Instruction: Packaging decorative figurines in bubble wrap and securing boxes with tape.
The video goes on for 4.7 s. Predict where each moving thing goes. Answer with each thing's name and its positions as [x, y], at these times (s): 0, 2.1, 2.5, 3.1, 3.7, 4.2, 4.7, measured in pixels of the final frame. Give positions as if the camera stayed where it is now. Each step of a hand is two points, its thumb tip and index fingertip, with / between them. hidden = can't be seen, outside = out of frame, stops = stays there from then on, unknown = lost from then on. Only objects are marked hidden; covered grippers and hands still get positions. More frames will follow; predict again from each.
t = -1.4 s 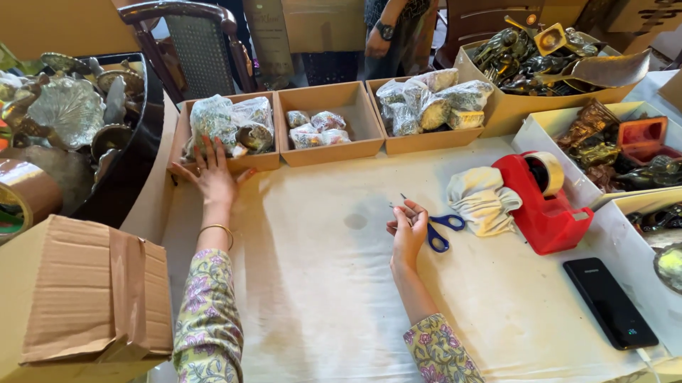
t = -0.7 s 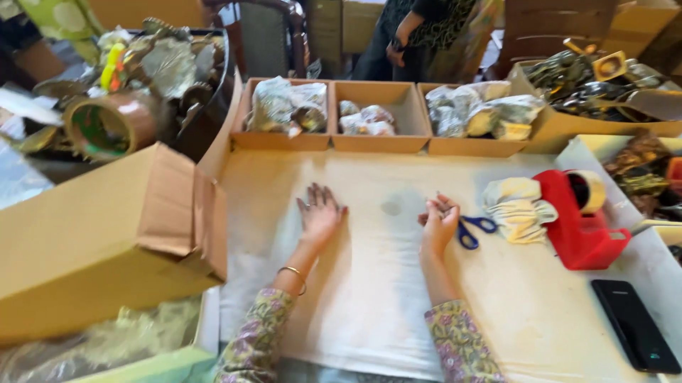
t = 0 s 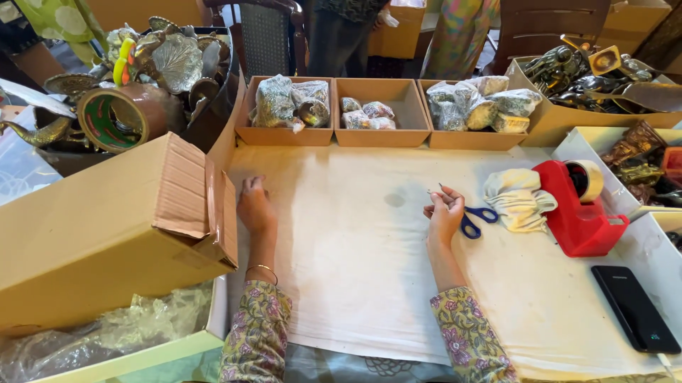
right hand: [434, 194]/[444, 188] [431, 199]/[439, 194] [432, 198]/[439, 194] [438, 197]/[443, 194] [588, 172]/[589, 168] outside outside

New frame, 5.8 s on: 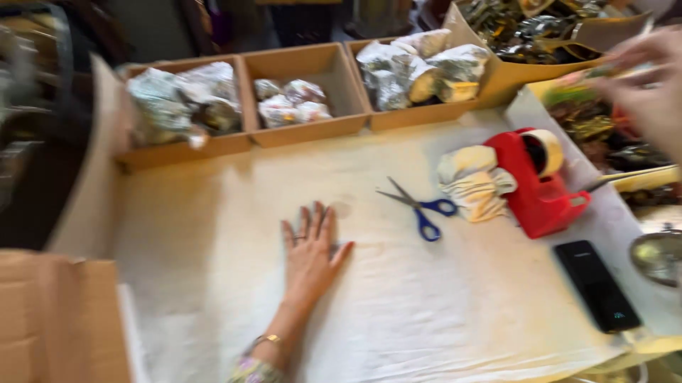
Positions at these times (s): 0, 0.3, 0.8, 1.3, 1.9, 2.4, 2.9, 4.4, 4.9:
small blue and green painted animal figurine: [466, 205] [351, 215] [338, 233] [316, 236] [341, 227] [342, 213] [337, 218] [345, 216] [345, 206]
white wiping cloth: [475, 183] [475, 183] [454, 183] [319, 206] [334, 196] [350, 186] [340, 199] [366, 193] [363, 197]
left hand: [351, 242]/[325, 205] [329, 238]/[301, 199] [340, 243]/[323, 223] [331, 237]/[319, 218] [353, 249]/[344, 217] [339, 222]/[323, 198] [333, 222]/[310, 202] [337, 219]/[332, 203] [351, 235]/[330, 198]

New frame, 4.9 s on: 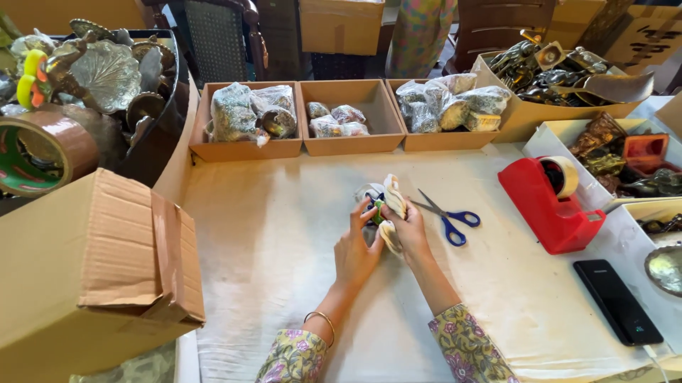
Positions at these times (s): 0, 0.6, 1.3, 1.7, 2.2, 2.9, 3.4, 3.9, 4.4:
small blue and green painted animal figurine: [376, 209] [366, 204] [368, 208] [365, 217] [384, 226] [373, 214] [363, 213] [368, 222] [369, 210]
white wiping cloth: [392, 204] [387, 208] [391, 207] [374, 196] [389, 215] [381, 210] [377, 217] [375, 215] [390, 222]
left hand: [379, 228]/[362, 197] [368, 219]/[350, 196] [364, 218]/[358, 209] [364, 221]/[364, 206] [386, 237]/[384, 215] [376, 236]/[379, 216] [369, 225]/[352, 200] [371, 231]/[362, 200] [368, 221]/[360, 204]
right hand: [385, 203]/[385, 196] [378, 207]/[378, 202] [389, 205]/[390, 200] [397, 196]/[385, 191] [403, 198]/[394, 206] [391, 200]/[388, 190] [382, 204]/[381, 191] [387, 201]/[383, 194] [393, 200]/[396, 194]

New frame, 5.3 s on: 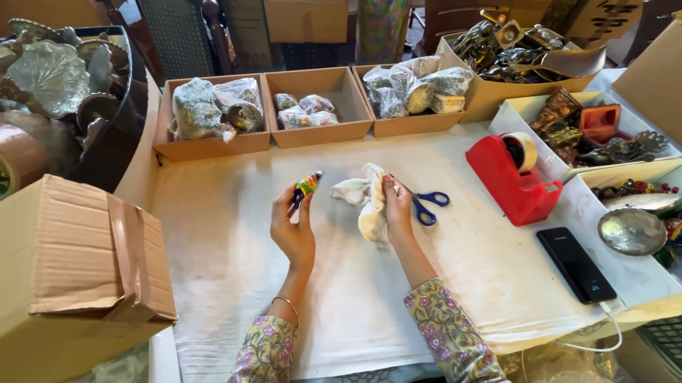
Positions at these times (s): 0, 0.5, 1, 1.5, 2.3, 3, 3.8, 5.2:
small blue and green painted animal figurine: [305, 188] [353, 192] [321, 194] [350, 198] [354, 189] [309, 185] [350, 203] [360, 208]
white wiping cloth: [369, 202] [361, 212] [358, 209] [363, 211] [361, 216] [369, 187] [367, 201] [359, 191]
left hand: [309, 197]/[298, 186] [335, 204]/[324, 183] [324, 197]/[311, 184] [351, 208]/[334, 190] [349, 205]/[330, 182] [323, 196]/[304, 177] [360, 217]/[347, 195] [348, 206]/[346, 195]
right hand: [383, 175]/[372, 183] [362, 188]/[359, 178] [358, 189]/[356, 186] [364, 188]/[365, 174] [364, 186]/[356, 179] [389, 173]/[379, 172] [362, 189]/[369, 183] [363, 182]/[360, 184]

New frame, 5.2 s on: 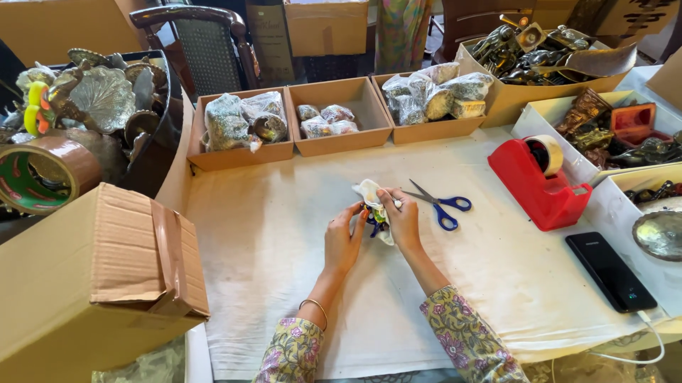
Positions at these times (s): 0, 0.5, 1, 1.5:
white wiping cloth: [375, 199] [391, 200] [365, 204] [381, 205]
right hand: [380, 190]/[376, 192] [410, 185]/[393, 182] [375, 194]/[372, 205] [399, 190]/[386, 191]

